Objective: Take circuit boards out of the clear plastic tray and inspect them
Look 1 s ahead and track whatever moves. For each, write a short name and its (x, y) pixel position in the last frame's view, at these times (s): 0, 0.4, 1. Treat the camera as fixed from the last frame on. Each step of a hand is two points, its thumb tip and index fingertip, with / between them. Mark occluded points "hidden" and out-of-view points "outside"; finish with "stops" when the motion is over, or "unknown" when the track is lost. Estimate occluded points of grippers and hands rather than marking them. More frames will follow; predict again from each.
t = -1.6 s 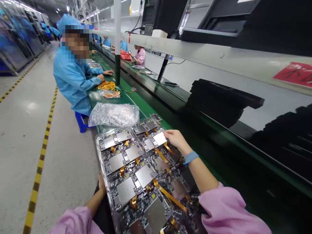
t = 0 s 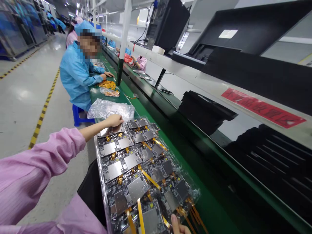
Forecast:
circuit board with silver shield: (149, 135) (149, 135) (130, 133)
clear plastic tray of circuit boards: (140, 175) (137, 174) (126, 173)
left hand: (123, 121)/(120, 122) (119, 121)/(115, 124) (98, 132)/(94, 135)

